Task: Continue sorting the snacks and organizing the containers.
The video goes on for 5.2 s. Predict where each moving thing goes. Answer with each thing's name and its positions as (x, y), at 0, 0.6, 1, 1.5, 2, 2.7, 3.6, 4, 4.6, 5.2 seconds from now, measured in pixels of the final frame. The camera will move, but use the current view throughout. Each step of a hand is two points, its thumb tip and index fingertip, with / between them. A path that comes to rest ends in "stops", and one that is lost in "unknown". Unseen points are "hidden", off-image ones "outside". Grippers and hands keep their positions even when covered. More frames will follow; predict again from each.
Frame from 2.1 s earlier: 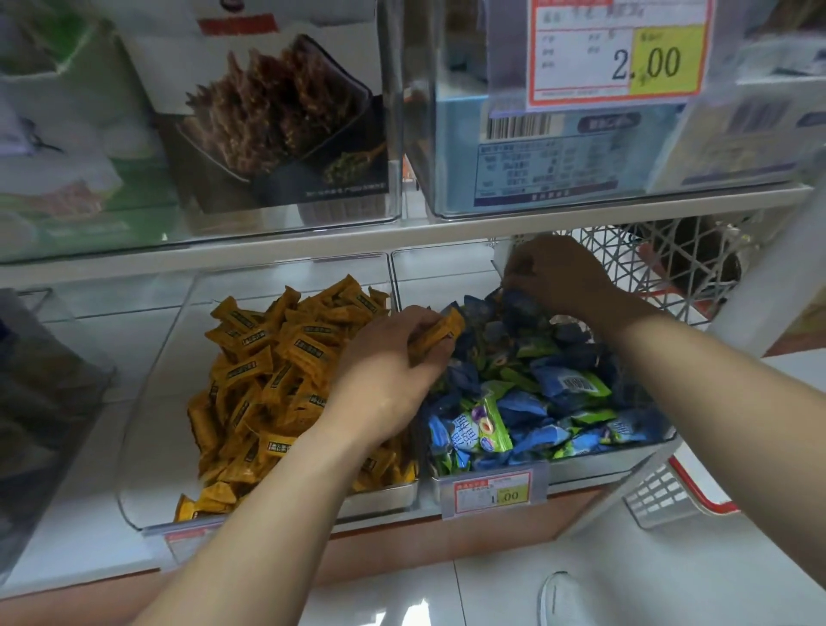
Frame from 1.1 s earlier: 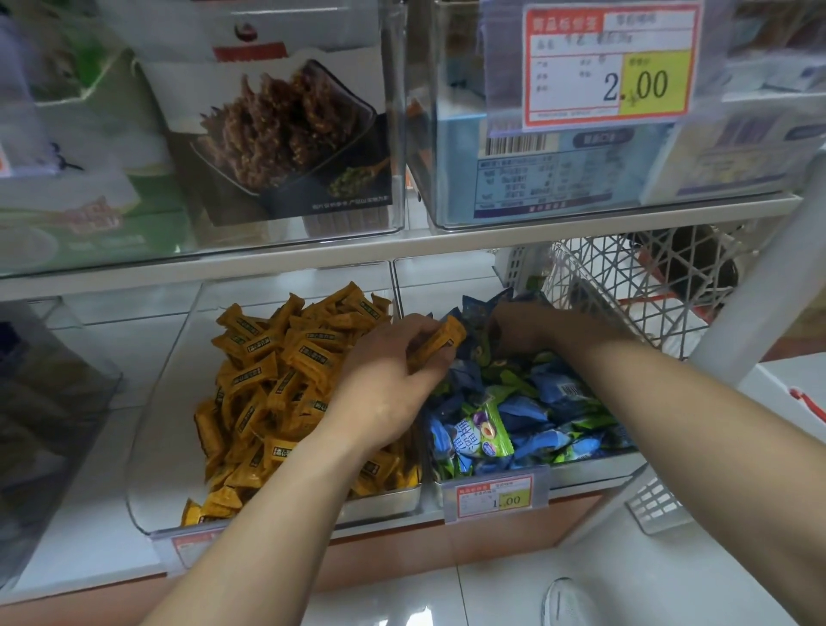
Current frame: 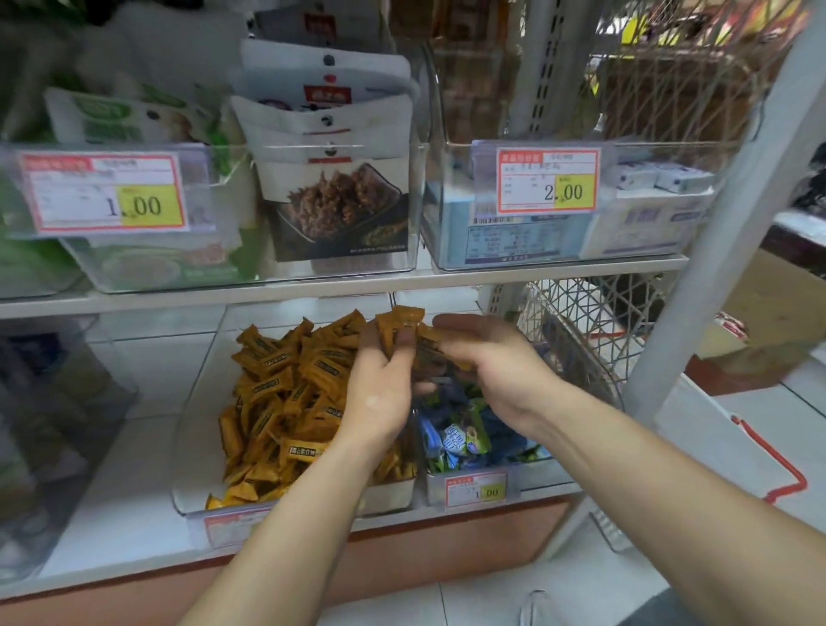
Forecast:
yellow snack packet: (398, 323) (308, 346) hidden hidden hidden hidden hidden hidden hidden hidden
yellow snack packet: hidden hidden hidden hidden hidden hidden (652, 422) (650, 442) (592, 433) (552, 428)
left hand: (406, 327)/(406, 321) (338, 346)/(309, 334) (361, 338)/(341, 319) (515, 406)/(509, 374) (491, 366)/(470, 371) (492, 346)/(483, 335) (601, 406)/(601, 389) (513, 378)/(504, 366) (493, 371)/(493, 350) (515, 372)/(503, 386)
right hand: (439, 347)/(431, 325) (447, 371)/(451, 361) (537, 378)/(541, 355) (519, 431)/(518, 388) (473, 412)/(474, 379) (490, 413)/(489, 389) (646, 415)/(648, 403) (642, 436)/(644, 422) (586, 435)/(582, 421) (545, 429)/(548, 424)

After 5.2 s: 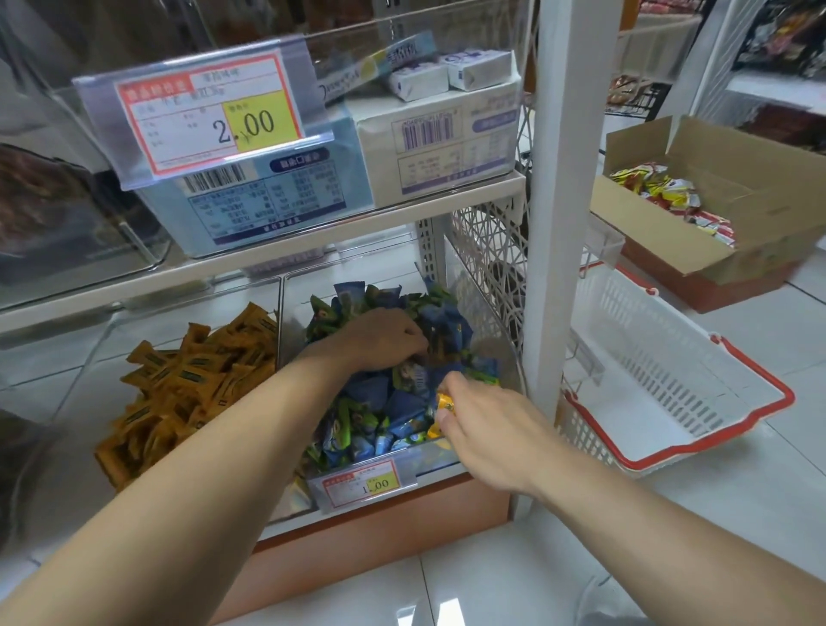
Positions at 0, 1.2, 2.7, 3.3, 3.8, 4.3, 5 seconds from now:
yellow snack packet: (444, 403) (448, 407) (276, 342) hidden hidden hidden hidden
yellow snack packet: hidden hidden hidden hidden (437, 350) (428, 345) (409, 334)
left hand: (423, 341)/(416, 357) (457, 369)/(452, 363) (300, 355)/(273, 307) (401, 340)/(406, 326) (440, 373)/(439, 338) (436, 355)/(438, 332) (401, 339)/(403, 314)
right hand: (434, 405)/(443, 398) (435, 405)/(451, 402) (362, 325)/(366, 322) (392, 438)/(409, 407) (396, 437)/(411, 397) (394, 439)/(410, 395) (399, 347)/(401, 320)

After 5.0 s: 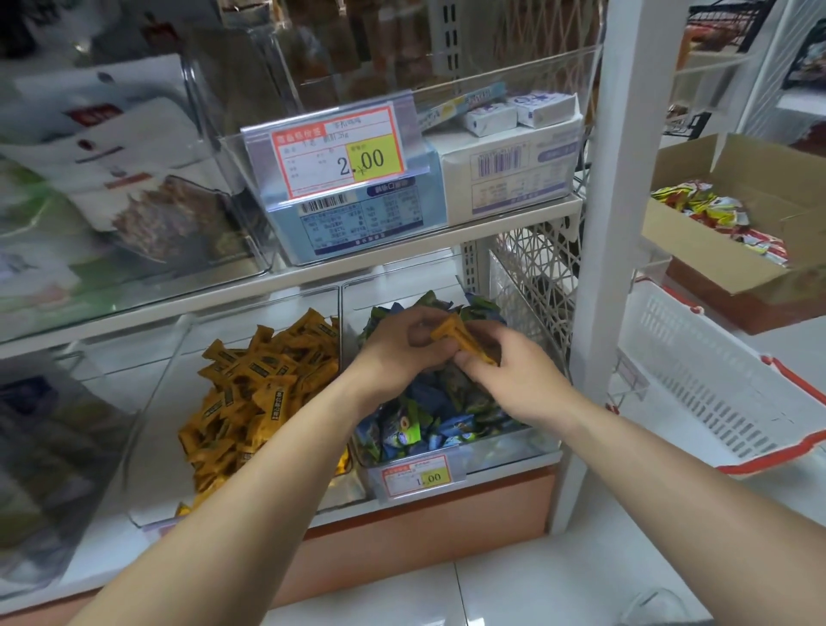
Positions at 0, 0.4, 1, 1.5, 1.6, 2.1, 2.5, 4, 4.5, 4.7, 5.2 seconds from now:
yellow snack packet: (462, 339) (505, 354) (507, 363) (506, 361) (505, 361) (505, 356) (502, 356) hidden hidden hidden hidden
yellow snack packet: hidden hidden hidden (449, 389) (449, 389) (449, 389) hidden (216, 365) hidden hidden hidden
left hand: (455, 344)/(457, 321) (483, 365)/(487, 370) (460, 389)/(467, 379) (440, 389)/(453, 372) (431, 389)/(455, 370) (439, 372)/(447, 374) (467, 382)/(461, 381) (240, 361)/(223, 337) (311, 371)/(308, 346) (439, 393)/(439, 359) (433, 418)/(439, 409)
right hand: (454, 351)/(454, 327) (496, 360)/(511, 352) (498, 368)/(510, 357) (497, 367)/(506, 353) (498, 367)/(507, 352) (496, 363)/(508, 348) (496, 361)/(505, 350) (252, 391)/(268, 348) (454, 323)/(455, 308) (474, 360)/(472, 350) (472, 409)/(486, 405)

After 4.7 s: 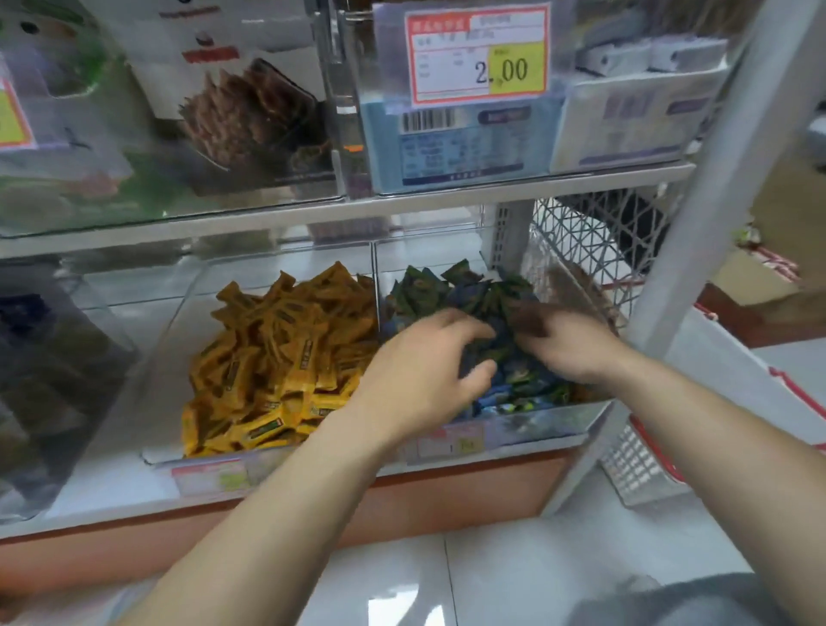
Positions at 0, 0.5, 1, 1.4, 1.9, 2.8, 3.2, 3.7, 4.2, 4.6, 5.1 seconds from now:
yellow snack packet: hidden hidden hidden hidden hidden (428, 290) (393, 312) (388, 315) (400, 309) (404, 278) (380, 273)
yellow snack packet: hidden hidden hidden hidden hidden hidden hidden (454, 317) (477, 309) (454, 279) hidden
left hand: (493, 358)/(491, 325) (471, 386)/(473, 379) (490, 388)/(481, 395) (486, 390)/(478, 395) (486, 386)/(481, 385) (432, 293)/(422, 278) (401, 316)/(394, 308) (395, 320)/(387, 308) (406, 311)/(398, 301) (410, 273)/(408, 272) (399, 263)/(405, 267)
right hand: (515, 334)/(510, 324) (506, 382)/(519, 380) (464, 356)/(460, 363) (449, 353)/(448, 363) (466, 358)/(460, 350) (480, 278)/(471, 281) (419, 332)/(417, 328) (429, 338)/(426, 334) (470, 308)/(458, 305) (455, 272)/(451, 253) (409, 292)/(389, 268)

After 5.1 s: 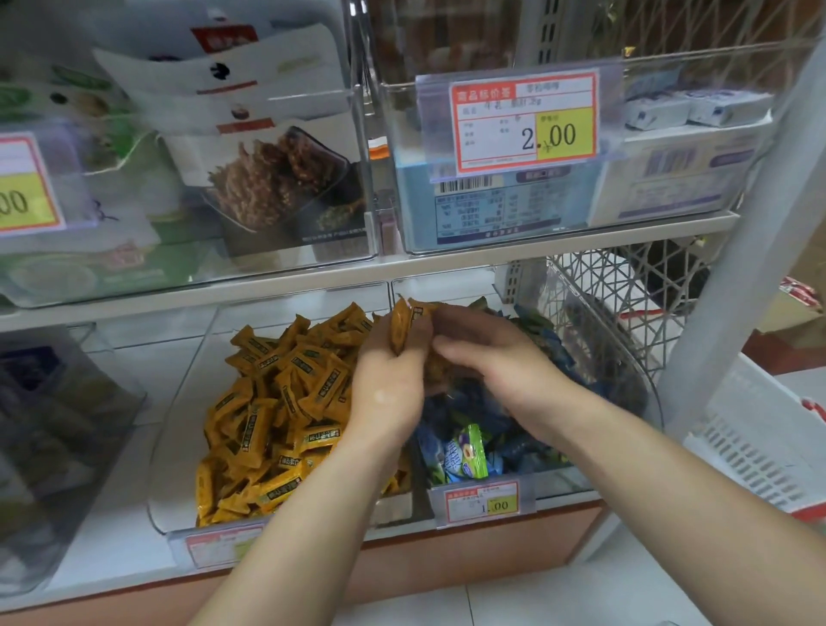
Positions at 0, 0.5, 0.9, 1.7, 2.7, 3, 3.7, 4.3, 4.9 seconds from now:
yellow snack packet: hidden hidden hidden hidden (479, 339) (451, 333) (406, 343) (405, 348) (402, 351)
left hand: (425, 313)/(431, 316) (384, 361)/(370, 314) (498, 451)/(486, 415) (495, 449)/(480, 425) (489, 356)/(466, 313) (457, 348)/(443, 319) (418, 351)/(405, 322) (416, 359)/(410, 332) (415, 362)/(412, 336)
right hand: (436, 343)/(416, 321) (470, 389)/(456, 362) (514, 409)/(517, 407) (475, 424)/(466, 391) (476, 345)/(479, 326) (489, 343)/(502, 323) (447, 453)/(435, 376) (485, 350)/(479, 308) (520, 353)/(508, 324)

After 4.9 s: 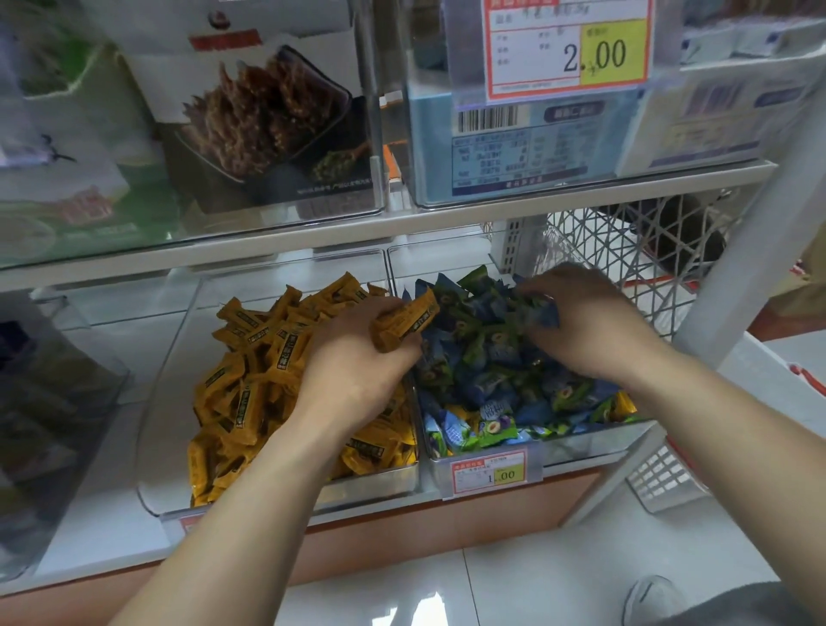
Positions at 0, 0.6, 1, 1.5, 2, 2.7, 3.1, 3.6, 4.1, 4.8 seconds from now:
yellow snack packet: (405, 320) (404, 326) (404, 327) (403, 326) (404, 324) (391, 315) (298, 323) hidden hidden hidden
yellow snack packet: hidden hidden hidden (486, 338) (497, 347) (498, 336) (491, 331) (399, 305) hidden hidden
left hand: (419, 332)/(415, 305) (415, 341)/(410, 305) (415, 341)/(409, 305) (415, 338)/(409, 306) (416, 338)/(408, 306) (403, 330)/(393, 299) (313, 335)/(283, 289) (412, 330)/(392, 281) (293, 339)/(294, 309) (431, 398)/(411, 337)
right hand: (526, 321)/(513, 292) (446, 434)/(449, 394) (448, 457)/(451, 402) (453, 370)/(457, 337) (516, 320)/(522, 302) (480, 336)/(472, 323) (483, 348)/(475, 333) (385, 302)/(391, 289) (459, 407)/(450, 393) (462, 435)/(463, 404)

